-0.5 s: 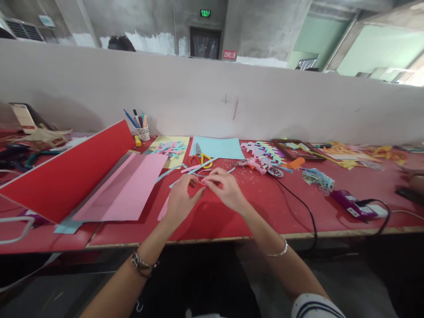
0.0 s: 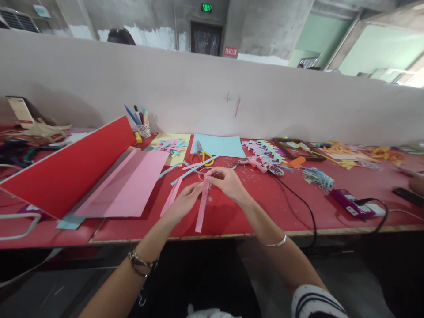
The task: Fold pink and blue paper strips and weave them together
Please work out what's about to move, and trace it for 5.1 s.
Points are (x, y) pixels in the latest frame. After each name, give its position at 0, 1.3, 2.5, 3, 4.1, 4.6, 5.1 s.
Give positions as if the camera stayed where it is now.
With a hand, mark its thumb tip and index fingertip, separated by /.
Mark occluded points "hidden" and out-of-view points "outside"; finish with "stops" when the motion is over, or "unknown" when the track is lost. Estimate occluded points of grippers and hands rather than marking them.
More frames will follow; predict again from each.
pink paper strip: (202, 206) (204, 206) (185, 193) (179, 186) (171, 175) (193, 167) (185, 183)
pink paper strip: hidden hidden hidden hidden (200, 179) (208, 182) (210, 158)
left hand: (204, 183)/(212, 190) (197, 212)/(197, 219) (190, 184)/(197, 195) (188, 182)/(189, 194) (179, 169)/(184, 177) (194, 173)/(189, 181) (193, 176)/(197, 175)
right hand: (206, 178)/(207, 179) (207, 182)/(210, 188) (194, 180)/(190, 178) (194, 176)/(191, 177) (215, 168)/(212, 168) (217, 170)/(217, 170) (222, 161)/(223, 161)

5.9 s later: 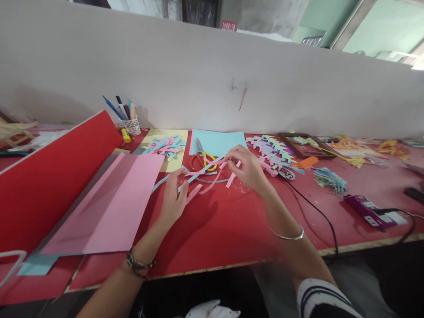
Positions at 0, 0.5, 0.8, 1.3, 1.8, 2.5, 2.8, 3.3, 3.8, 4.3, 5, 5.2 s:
pink paper strip: (221, 169) (200, 190) (198, 194) (222, 226) (219, 222) (198, 195) (221, 203) (213, 194) (216, 202) (220, 203) (227, 206) (227, 206)
blue paper strip: (201, 173) (201, 173) (201, 173) (201, 173) (201, 173) (201, 173) (201, 173) (203, 172) (224, 151) (203, 207) (201, 209) (200, 202)
pink paper strip: (233, 172) (240, 164) (240, 164) (240, 164) (240, 164) (240, 164) (240, 164) (240, 164) (240, 164) (240, 164) (240, 164) (238, 167)
left hand: (186, 180)/(188, 172) (203, 192)/(203, 189) (201, 188)/(203, 197) (214, 215)/(218, 206) (210, 207)/(213, 210) (194, 185)/(198, 187) (201, 187)/(201, 185) (199, 186)/(198, 192) (198, 191)/(197, 195) (206, 188)/(208, 190) (213, 203)/(210, 206) (210, 200)/(209, 204)
right hand: (230, 162)/(223, 166) (206, 183)/(201, 188) (208, 185)/(202, 189) (212, 181)/(205, 186) (227, 199)/(222, 197) (201, 177)/(201, 183) (201, 191)/(204, 196) (208, 171)/(202, 170) (219, 143)/(214, 142) (210, 182)/(201, 181) (216, 185)/(210, 182) (232, 175)/(228, 169)

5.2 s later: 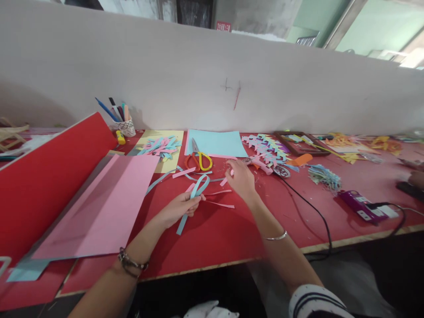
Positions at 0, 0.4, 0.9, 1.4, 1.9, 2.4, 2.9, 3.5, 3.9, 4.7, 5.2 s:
blue paper strip: (191, 201) (192, 202) (200, 196) (203, 190) (204, 190) (201, 194) (202, 193) (201, 191) (200, 191) (203, 192) (206, 183)
pink paper strip: (231, 165) (220, 163) (230, 160) stops
left hand: (204, 199)/(204, 203) (204, 198)/(204, 203) (206, 197)/(204, 207) (199, 193)/(197, 205) (198, 190)/(190, 206) (200, 193)/(191, 206) (199, 193)/(195, 203) (198, 192)/(197, 196) (199, 194)/(199, 198) (197, 192)/(199, 198) (192, 186)/(193, 192)
right hand: (227, 173)/(223, 168) (224, 182)/(215, 178) (203, 194)/(203, 192) (208, 189)/(208, 190) (210, 185)/(211, 192) (202, 193)/(204, 201) (204, 190)/(210, 197) (199, 191)/(200, 195) (198, 191)/(204, 196) (202, 192)/(203, 195) (219, 178)/(221, 183)

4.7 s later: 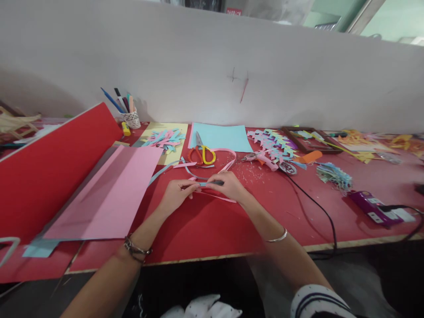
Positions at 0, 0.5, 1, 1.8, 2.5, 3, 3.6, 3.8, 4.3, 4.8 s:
blue paper strip: (204, 185) (207, 176) (211, 167) (211, 196) (209, 207) (186, 223) stops
pink paper strip: (234, 155) (234, 155) (234, 155) (234, 155) (232, 154) (225, 147) (220, 179) (192, 194) (184, 204) (177, 208)
left hand: (198, 184)/(200, 191) (193, 179)/(194, 184) (192, 173)/(191, 179) (185, 199)/(181, 213) (183, 211)/(176, 226) (201, 202)/(216, 199) (187, 180)/(196, 191) (194, 187)/(202, 204) (182, 185)/(202, 184) (178, 192)/(200, 177)
right hand: (203, 185)/(204, 188) (221, 171)/(223, 177) (231, 159)/(229, 167) (234, 186)/(243, 199) (226, 166)/(220, 168) (226, 149)/(223, 153) (228, 184)/(230, 196) (200, 192)/(204, 201) (193, 203)/(198, 210) (182, 207)/(188, 216)

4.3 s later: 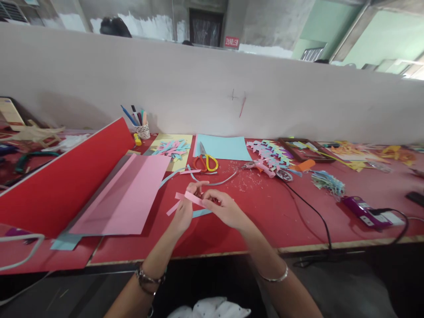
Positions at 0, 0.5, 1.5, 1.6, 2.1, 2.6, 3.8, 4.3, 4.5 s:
pink paper strip: (195, 200) (189, 203) (190, 202) (190, 201) (191, 203) (192, 207) (191, 205) (193, 203) (196, 202)
left hand: (193, 185)/(208, 186) (190, 190)/(206, 180) (191, 199)/(188, 210) (192, 200)/(189, 209) (192, 200)/(192, 207) (191, 201)/(191, 204) (171, 196)/(171, 197) (170, 196)/(170, 197) (171, 200)/(172, 200)
right hand: (201, 201)/(205, 208) (192, 204)/(197, 212) (200, 206)/(203, 210) (197, 206)/(198, 205) (194, 207)/(197, 214) (193, 204)/(195, 215) (212, 216)/(207, 211) (215, 204)/(209, 207) (218, 202)/(216, 208)

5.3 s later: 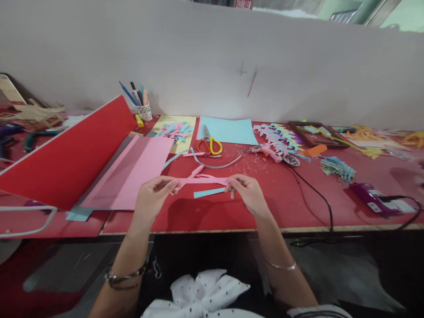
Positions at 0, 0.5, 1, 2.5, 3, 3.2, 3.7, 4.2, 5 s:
pink paper strip: (202, 181) (205, 178) (210, 186) hidden hidden hidden (210, 184) stops
blue paper strip: (217, 167) (217, 167) (217, 167) (216, 178) (210, 184) (211, 192) (196, 195) (194, 201) (195, 203)
short pink paper strip: (193, 155) (193, 155) (193, 155) (193, 155) (193, 155) (193, 155) (193, 155) (205, 157) (182, 137)
left hand: (178, 181)/(179, 185) (178, 180)/(180, 182) (186, 185)/(185, 191) (224, 185)/(226, 178) (209, 176)/(215, 179) (207, 176)/(218, 180) (201, 181)/(206, 187) (198, 186)/(203, 193) (199, 187)/(205, 197)
right hand: (228, 178)/(227, 185) (235, 178)/(233, 186) (235, 184)/(239, 193) (224, 182)/(224, 189) (223, 189)/(224, 197) (221, 193)/(223, 202) (212, 172)/(208, 168) (210, 163)/(205, 164) (186, 142)/(182, 140)

